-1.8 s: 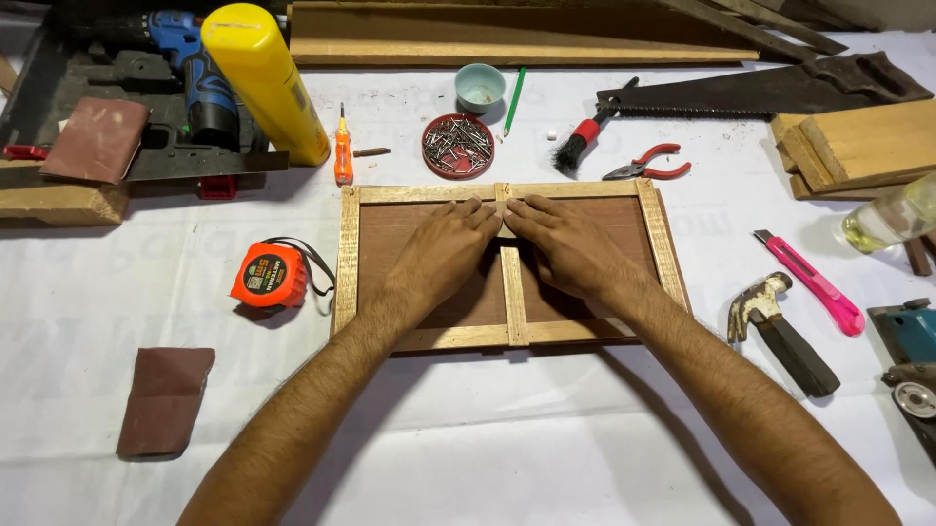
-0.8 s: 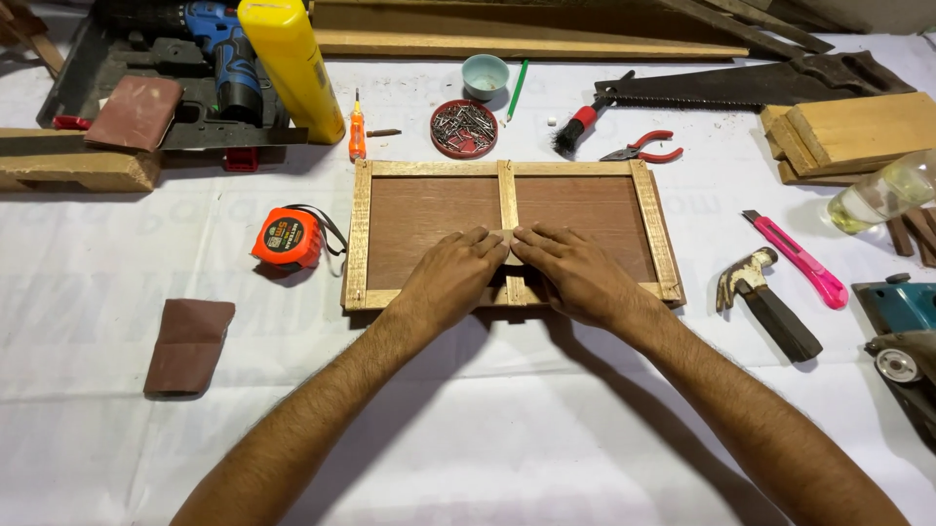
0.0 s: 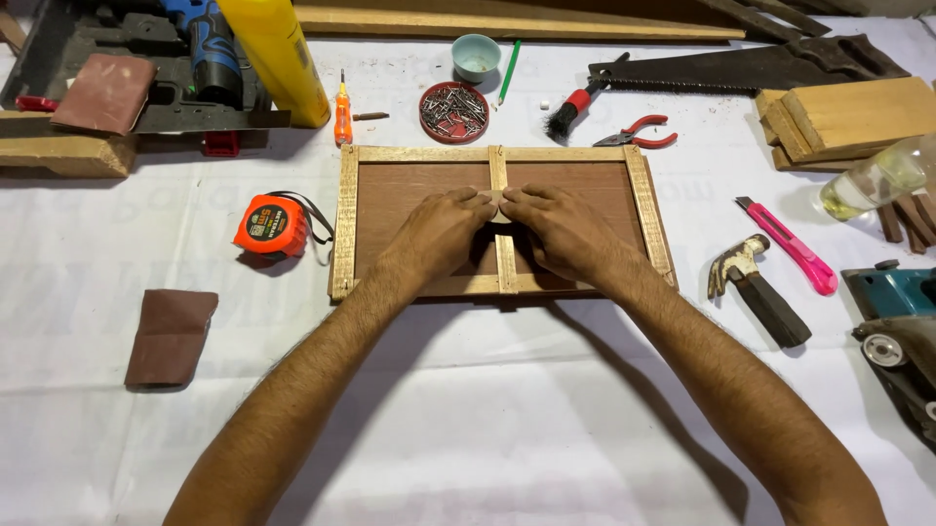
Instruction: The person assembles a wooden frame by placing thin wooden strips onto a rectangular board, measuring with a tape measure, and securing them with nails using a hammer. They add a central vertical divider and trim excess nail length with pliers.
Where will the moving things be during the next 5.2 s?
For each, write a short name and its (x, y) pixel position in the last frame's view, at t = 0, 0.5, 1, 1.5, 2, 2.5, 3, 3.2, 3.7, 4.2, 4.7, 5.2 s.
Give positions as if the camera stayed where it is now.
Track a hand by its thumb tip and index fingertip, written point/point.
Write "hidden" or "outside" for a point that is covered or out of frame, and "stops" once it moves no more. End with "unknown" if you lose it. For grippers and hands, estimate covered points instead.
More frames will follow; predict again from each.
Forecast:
folded tan sandpaper: (499, 209) (502, 252) (494, 184) (497, 235) (376, 188) (224, 163) (238, 185) (201, 205) stops
left hand: (469, 227)/(491, 207) (471, 270)/(491, 249) (458, 196)/(479, 181) (470, 262)/(486, 243) (333, 204)/(320, 194) (180, 185)/(139, 134) (201, 195)/(170, 160) (234, 186)/(208, 149) (455, 247)/(447, 210) (506, 299)/(502, 250) stops
right hand: (530, 235)/(506, 205) (532, 290)/(510, 245) (522, 201)/(497, 172) (536, 272)/(510, 233) (376, 181)/(375, 118) (219, 143)/(213, 109) (256, 166)/(255, 128) (284, 160)/(283, 130) (490, 219)/(493, 199) (515, 298)/(523, 261) (518, 293)/(526, 273) (510, 298)/(527, 274)

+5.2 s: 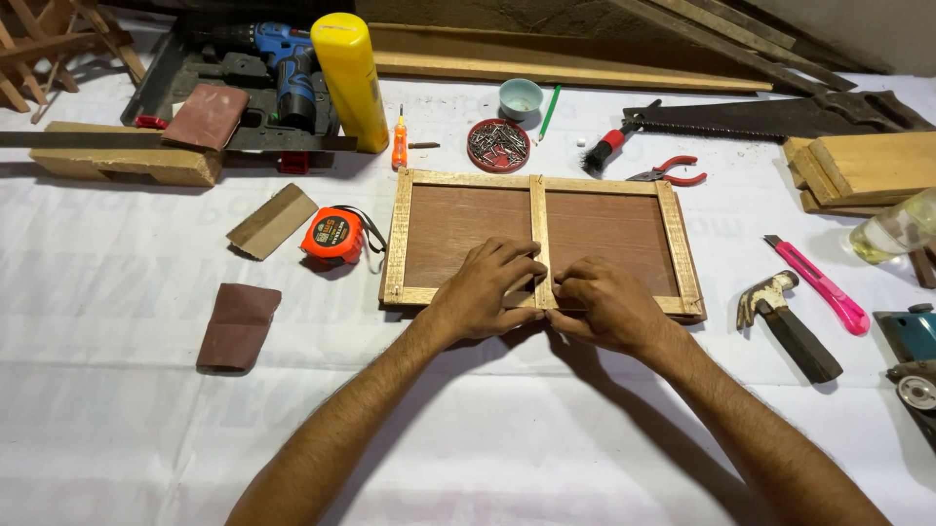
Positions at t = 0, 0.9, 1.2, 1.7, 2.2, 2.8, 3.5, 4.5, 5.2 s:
small metal nail: hidden hidden hidden hidden hidden hidden hidden (544, 123) (713, 181)
left hand: (541, 316)/(540, 272) (540, 319)/(539, 274) (540, 317)/(540, 272) (539, 316)/(539, 272) (538, 315)/(538, 270) (510, 195)/(502, 182) (495, 159)/(495, 147) (540, 124)/(541, 118) (720, 179)/(701, 172)
right hand: (544, 318)/(560, 297) (548, 318)/(567, 307) (546, 316)/(567, 307) (548, 316)/(565, 309) (551, 307)/(565, 304) (588, 235)/(598, 215) (531, 160)/(537, 153) (549, 125)/(543, 127) (736, 170)/(708, 189)

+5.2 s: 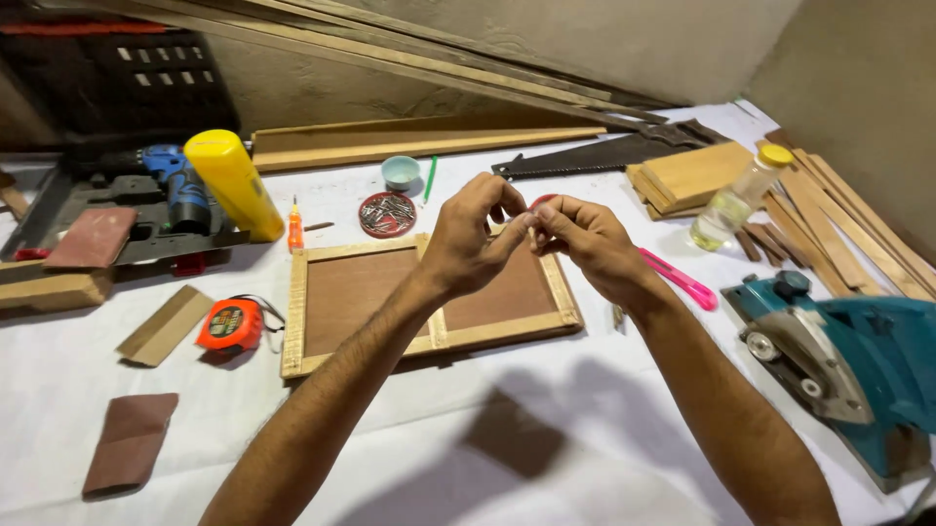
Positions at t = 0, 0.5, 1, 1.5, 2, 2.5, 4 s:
claw hammer with black handle: (619, 314) (636, 306) (653, 269) (527, 254) (462, 284) (459, 284) (470, 320)
small metal nail: (531, 221) (605, 249) (590, 243) (456, 286) (426, 319) (429, 330) (435, 340)
left hand: (532, 218)/(517, 216) (598, 247)/(594, 246) (587, 249)/(587, 230) (454, 286)/(454, 283) (422, 319)/(424, 315) (432, 332)/(434, 328) (440, 344)/(436, 340)
right hand: (547, 209)/(534, 227) (626, 305)/(641, 287) (642, 284)/(651, 291) (508, 285)/(526, 279) (439, 327)/(462, 289) (441, 325)/(462, 291) (466, 342)/(487, 350)

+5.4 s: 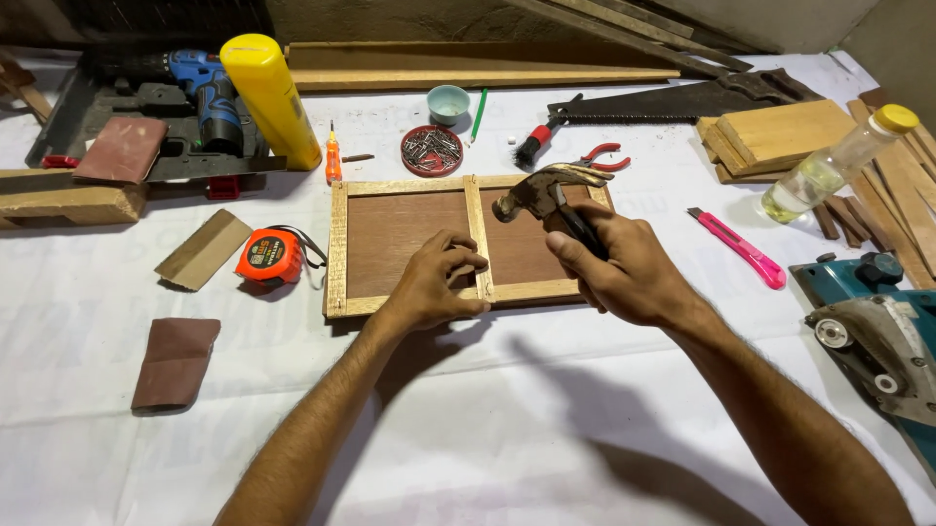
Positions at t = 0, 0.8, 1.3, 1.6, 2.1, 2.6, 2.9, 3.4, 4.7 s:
claw hammer with black handle: (567, 219) (529, 275) (558, 244) (553, 239) (530, 281) (532, 284) (561, 249) (545, 257) (587, 244)
right hand: (554, 237)/(560, 253) (529, 292)/(536, 298) (546, 262)/(538, 248) (544, 265)/(551, 278) (527, 302)/(530, 295) (537, 296)/(539, 302) (549, 275)/(559, 290) (540, 278)/(556, 298) (578, 258)/(582, 270)

